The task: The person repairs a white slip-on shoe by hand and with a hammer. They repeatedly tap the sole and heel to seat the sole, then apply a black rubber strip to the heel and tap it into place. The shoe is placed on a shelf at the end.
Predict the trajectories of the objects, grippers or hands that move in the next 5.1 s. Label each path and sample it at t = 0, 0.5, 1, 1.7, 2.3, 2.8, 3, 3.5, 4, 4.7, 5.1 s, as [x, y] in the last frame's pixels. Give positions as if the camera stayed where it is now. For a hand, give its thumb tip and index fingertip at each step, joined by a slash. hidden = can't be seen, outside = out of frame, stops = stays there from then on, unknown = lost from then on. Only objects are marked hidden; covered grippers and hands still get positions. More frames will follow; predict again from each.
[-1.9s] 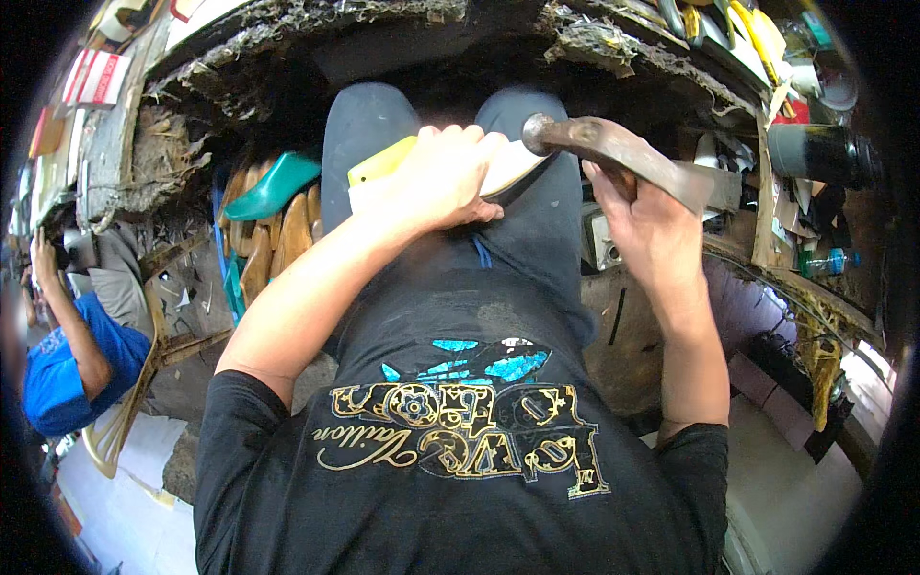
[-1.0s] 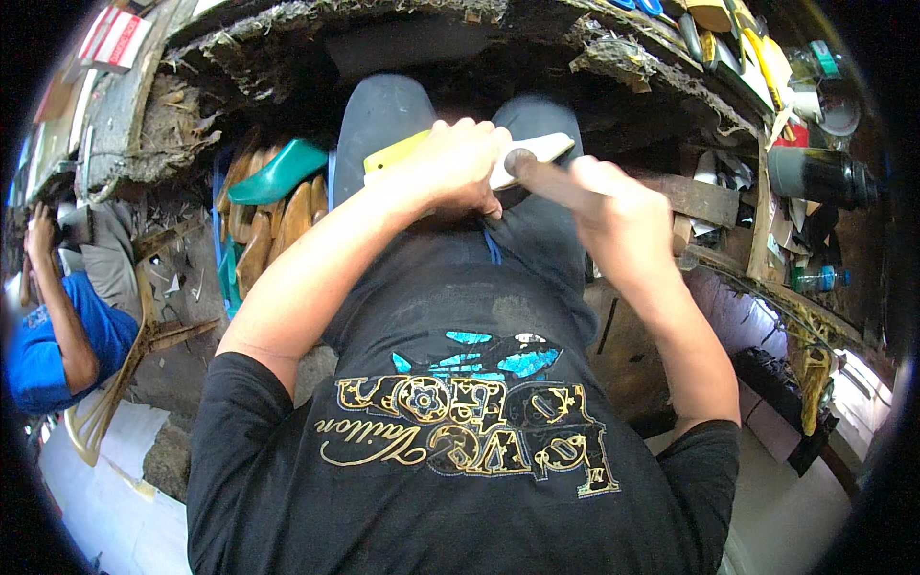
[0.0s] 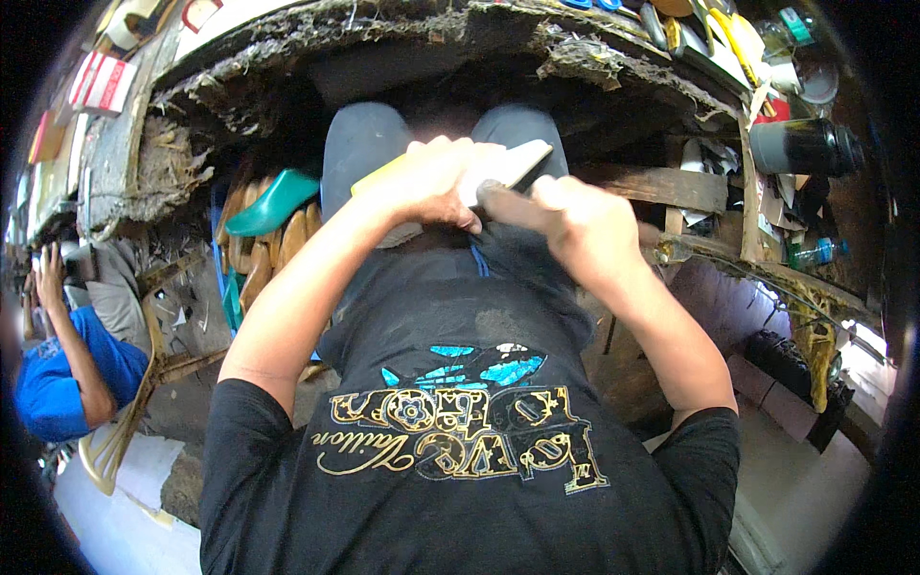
white shoe on an olive-green last: [453, 175] [447, 186] [457, 192] [444, 160] [404, 171] [375, 184] [365, 195] [366, 194] [458, 176] [456, 156] [436, 157]
wooden-handled cobbler's hammer: [543, 216] [601, 172] [618, 161] [593, 95] [521, 147] [483, 140] [492, 116] [472, 125] [631, 102] [601, 147] [511, 163]
left hand: [473, 225]/[492, 152] [472, 226]/[478, 166] [470, 232]/[481, 169] [457, 207]/[441, 118] [335, 126]/[391, 119] [309, 132]/[377, 128] [301, 147]/[372, 142] [308, 147]/[379, 149] [492, 181]/[491, 127] [411, 194]/[399, 135] [413, 192]/[392, 141]
right hand: [548, 204]/[543, 189] [587, 183]/[595, 172] [598, 171]/[608, 158] [560, 115]/[578, 130] [488, 149]/[504, 157] [450, 151]/[450, 134] [450, 122]/[450, 91] [437, 144]/[427, 115] [596, 121]/[601, 107] [566, 169]/[569, 130] [489, 171]/[464, 143]

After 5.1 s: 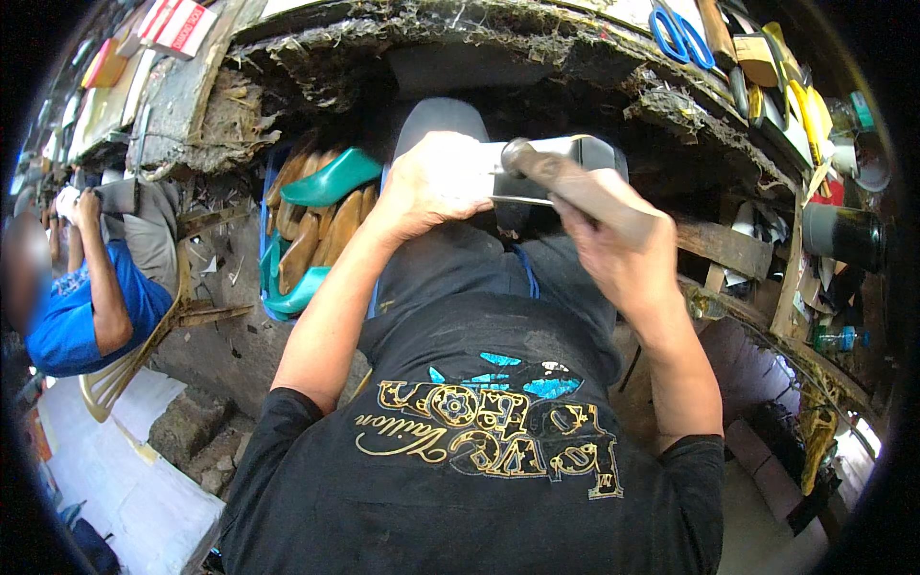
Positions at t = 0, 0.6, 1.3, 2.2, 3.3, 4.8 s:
white shoe on an olive-green last: [510, 172] [525, 181] [500, 214] [503, 218] [434, 208] [432, 159]
wooden-handled cobbler's hammer: [586, 198] [713, 138] hidden [714, 53] [571, 194] [568, 229]
left hand: [482, 201]/[471, 146] [479, 224]/[467, 162] [437, 249]/[443, 190] [521, 264]/[530, 195] [446, 132]/[452, 147] [397, 200]/[418, 80]
right hand: [565, 203]/[549, 170] [685, 142]/[698, 106] [706, 52]/[721, 32] [582, 201]/[592, 180] [542, 187]/[542, 186] [544, 170]/[522, 190]

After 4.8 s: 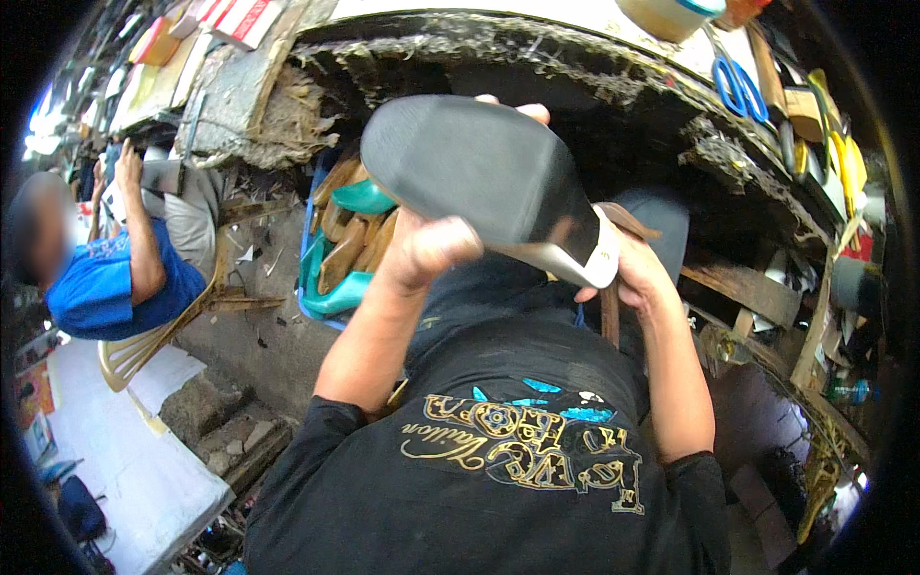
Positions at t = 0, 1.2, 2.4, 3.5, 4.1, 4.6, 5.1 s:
white shoe on an olive-green last: [496, 187] [570, 227] [585, 252] [558, 243] [562, 221] [589, 244] [590, 250]
wooden-handled cobbler's hammer: [614, 266] [706, 270] [765, 88] hidden [763, 114] stops
white heel block with black rubber base: hidden hidden hidden hidden [509, 7] [678, 221] [628, 199]
left hand: [474, 232]/[495, 109] [580, 242]/[585, 237] [576, 285]/[555, 225] [587, 228]/[593, 232] [585, 207]/[595, 203] [613, 222]/[598, 175] [594, 234]/[601, 190]
right hand: [597, 207]/[573, 223] [685, 251]/[687, 259] [748, 98]/[755, 81] unknown

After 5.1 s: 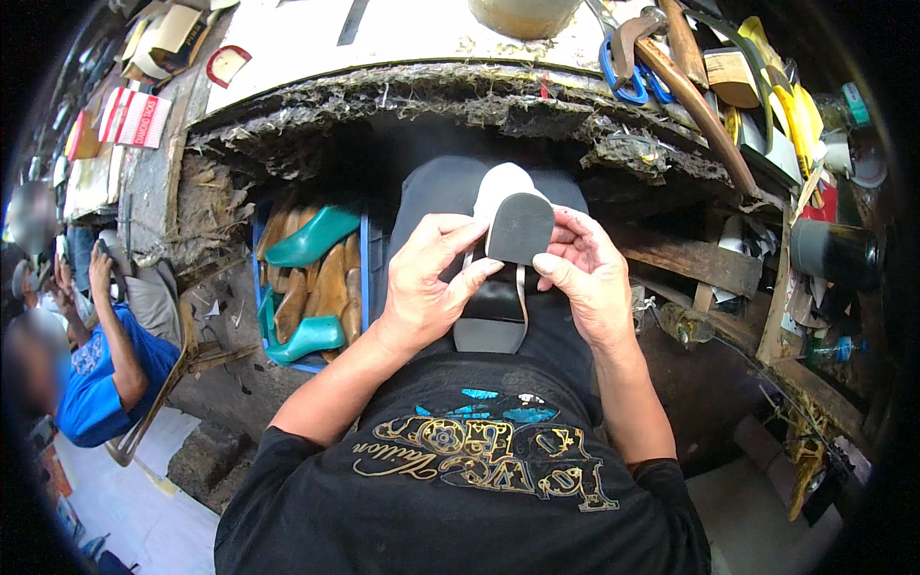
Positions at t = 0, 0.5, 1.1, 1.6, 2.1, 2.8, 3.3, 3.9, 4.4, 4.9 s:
white shoe on an olive-green last: [496, 280] [490, 271] [490, 271] [490, 271] [490, 271] [491, 266] [493, 270] [496, 266] [490, 257] [487, 239]
white heel block with black rubber base: [519, 229] [506, 216] [506, 208] [505, 208] [503, 207] [506, 198] [505, 198] [507, 196] [478, 192] [431, 238]
left hand: [493, 267]/[490, 224] [478, 250]/[477, 213] [483, 245]/[479, 207] [480, 245]/[478, 206] [481, 244]/[476, 208] [465, 250]/[464, 213] [475, 247]/[478, 212] [475, 268]/[469, 221] [485, 333]/[471, 267] [437, 271]/[437, 204]
right hand: [537, 259]/[549, 209] [519, 251]/[533, 205] [520, 243]/[531, 201] [517, 241]/[530, 201] [518, 241]/[529, 200] [539, 243]/[558, 176] [519, 237]/[528, 162] [509, 246]/[544, 188] [472, 275]/[518, 230] [584, 171]/[582, 115]

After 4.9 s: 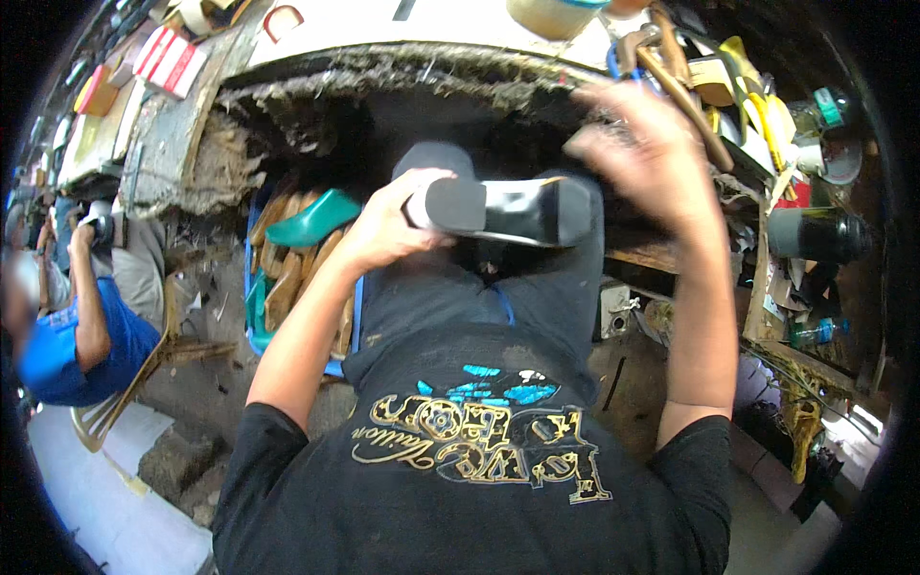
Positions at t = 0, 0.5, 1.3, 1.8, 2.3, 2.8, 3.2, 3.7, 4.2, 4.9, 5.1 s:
white shoe on an olive-green last: [500, 211] [502, 207] [507, 206] [503, 202] [503, 196] [495, 206] [500, 228] [497, 258] [490, 220] [487, 214] [477, 227]
wooden-handled cobbler's hammer: [670, 86] [722, 84] [499, 192] [616, 163] [506, 212] [549, 194] [652, 160] [661, 120] [667, 84] stops
white heel block with black rubber base: [450, 206] [461, 204] [453, 202] [451, 193] [450, 185] [448, 196] [446, 242] [448, 300] [506, 266] [506, 261] [506, 274]
left hand: [451, 240]/[455, 178] [467, 244]/[463, 180] [466, 239]/[456, 176] [465, 234]/[459, 177] [466, 224]/[457, 165] [465, 230]/[458, 172] [451, 270]/[460, 200] [469, 252]/[493, 237] [473, 218]/[475, 208] [476, 207]/[476, 206] [464, 213]/[478, 223]
right hand: [591, 148]/[591, 102] [702, 112]/[710, 99] [507, 232]/[518, 203] [574, 211]/[588, 202] [528, 226]/[540, 215] [538, 225]/[549, 209] [621, 186]/[632, 166] [661, 88]/[675, 70] [520, 208]/[500, 212] [518, 209]/[501, 212] [526, 262]/[536, 214]

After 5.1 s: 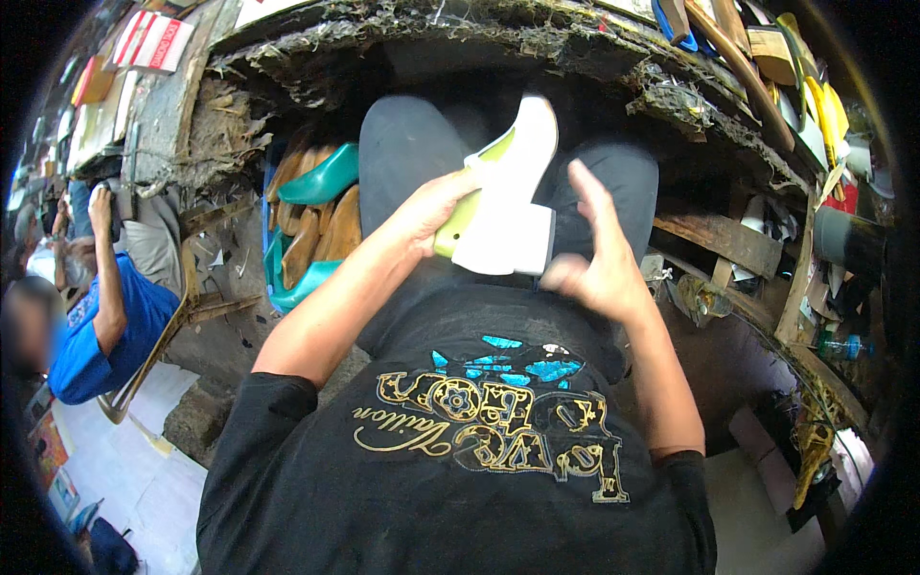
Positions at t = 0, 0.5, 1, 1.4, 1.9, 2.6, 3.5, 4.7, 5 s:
white shoe on an olive-green last: [503, 187] [521, 199] [532, 196] [553, 217] hidden hidden hidden hidden hidden
white heel block with black rubber base: [533, 240] [578, 172] [586, 182] [617, 217] outside hidden hidden hidden hidden
white shoe without an outsole: hidden hidden hidden hidden hidden hidden [427, 173] [468, 157] [483, 172]
left hand: [487, 172]/[504, 182] [513, 173]/[520, 125] [536, 171]/[518, 139] [473, 200]/[480, 173] [192, 102]/outside unknown
right hand: [556, 232]/[569, 177] [600, 115]/[568, 132] [581, 133]/[562, 131] [585, 272]/[608, 180] [600, 151]/outside unknown

